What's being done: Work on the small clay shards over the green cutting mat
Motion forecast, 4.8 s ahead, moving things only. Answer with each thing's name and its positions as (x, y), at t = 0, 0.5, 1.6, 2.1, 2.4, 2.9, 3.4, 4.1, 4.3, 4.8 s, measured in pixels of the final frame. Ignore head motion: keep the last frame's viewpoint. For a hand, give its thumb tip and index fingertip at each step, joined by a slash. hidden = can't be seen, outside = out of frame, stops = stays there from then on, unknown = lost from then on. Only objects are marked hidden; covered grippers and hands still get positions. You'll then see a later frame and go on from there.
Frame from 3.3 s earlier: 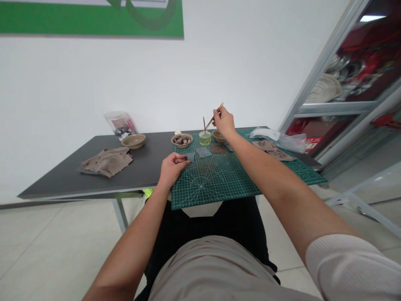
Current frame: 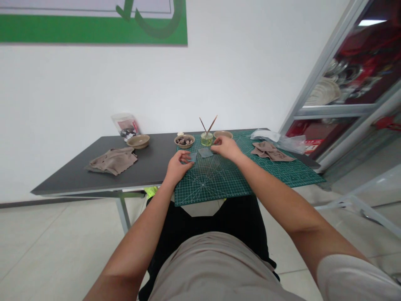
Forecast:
small dark clay shard: (214, 145) (238, 138) (228, 132) hidden hidden hidden hidden hidden hidden hidden
right hand: (213, 147)/(215, 145) (236, 140)/(239, 140) (226, 135)/(231, 134) (225, 136)/(228, 135) (223, 140)/(229, 139) (223, 142)/(227, 139) (226, 142)/(229, 138) (227, 141)/(229, 139) (228, 142)/(229, 139) (211, 125)/(212, 125)

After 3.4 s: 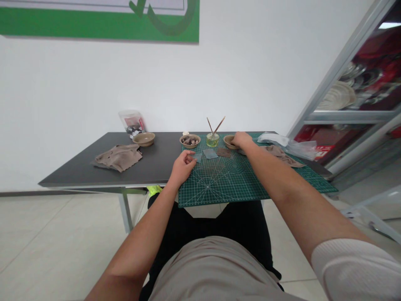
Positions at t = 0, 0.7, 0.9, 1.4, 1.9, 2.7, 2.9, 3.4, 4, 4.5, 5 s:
small dark clay shard: hidden hidden hidden hidden hidden hidden (190, 139) (190, 134) (197, 158) stops
right hand: (232, 144)/(235, 140) (233, 143)/(235, 140) (234, 144)/(235, 141) (218, 126)/(219, 125) (194, 140)/(193, 140) (192, 142)/(192, 141) (191, 142)/(190, 141) (191, 136)/(189, 133) (198, 159)/(200, 160) (213, 152)/(211, 154) (224, 157)/(224, 153)

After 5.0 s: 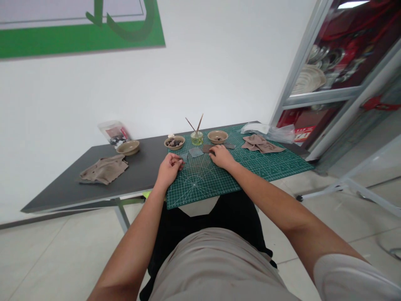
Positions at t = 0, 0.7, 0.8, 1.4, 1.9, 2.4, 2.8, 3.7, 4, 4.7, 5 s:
brown sandpaper square: (207, 148) (208, 149) (208, 148) (207, 149) (211, 154) hidden hidden (212, 156) stops
small dark clay shard: (180, 159) (181, 159) (181, 158) (182, 160) (181, 159) (178, 159) (176, 159) stops
left hand: (183, 161)/(179, 159) (184, 161)/(182, 159) (184, 161)/(182, 159) (184, 162)/(182, 160) (184, 161)/(182, 159) (180, 159)/(178, 158) (178, 159)/(177, 157) stops
right hand: (210, 154)/(210, 150) (210, 151)/(215, 147) (209, 151)/(214, 147) (208, 151)/(213, 150) (215, 158)/(215, 158) (189, 160)/(190, 151) (190, 158)/(188, 150) (176, 163)/(177, 152) (176, 167)/(174, 156) (222, 153)/(220, 148) (224, 150)/(226, 146)

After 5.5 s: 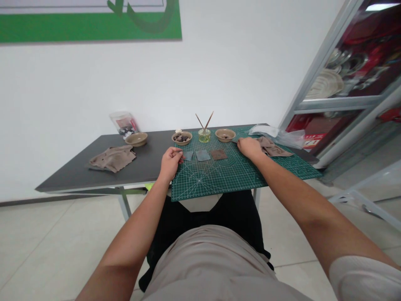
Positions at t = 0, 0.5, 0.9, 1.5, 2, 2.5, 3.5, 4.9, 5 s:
grey sandpaper piece with pale back: (236, 141) (243, 149) (244, 151) (245, 151) (235, 148) (205, 148) (211, 150) (204, 155) (205, 155)
small dark clay shard: (180, 153) (197, 155) (200, 158) (197, 159) (193, 157) (191, 154) (198, 155) stops
left hand: (183, 153)/(181, 151) (200, 157)/(196, 156) (203, 162)/(198, 160) (200, 162)/(196, 160) (196, 159)/(193, 158) (195, 157)/(191, 156) (202, 157)/(197, 156) (199, 160)/(199, 162) (198, 161)/(199, 163)
right hand: (238, 142)/(240, 144) (238, 152)/(238, 151) (243, 153)/(240, 149) (244, 152)/(243, 151) (231, 143)/(232, 139) (201, 148)/(203, 141) (205, 151)/(205, 148) (198, 155)/(200, 158) (198, 155)/(200, 159)

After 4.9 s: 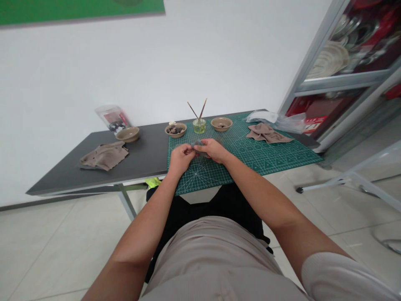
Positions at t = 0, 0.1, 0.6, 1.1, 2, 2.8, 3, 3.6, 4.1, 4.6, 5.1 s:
left hand: (195, 152)/(194, 154) (194, 153)/(195, 155) (195, 153)/(196, 155) (195, 153)/(195, 154) (197, 151)/(194, 148) stops
right hand: (193, 147)/(195, 150) (193, 147)/(196, 151) (193, 147)/(196, 151) (194, 147)/(196, 150) (197, 146)/(197, 148) (198, 143)/(200, 141) (201, 139)/(203, 136) (196, 145)/(193, 144) (197, 150)/(191, 143) stops

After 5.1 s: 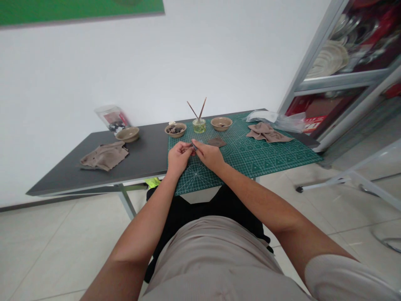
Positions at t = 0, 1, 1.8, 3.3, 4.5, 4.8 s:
grey sandpaper piece with pale back: (194, 147) (202, 143) (198, 147) stops
right hand: (197, 150)/(190, 141) (202, 144)/(199, 143) (197, 146)/(195, 145) (198, 146)/(197, 147) stops

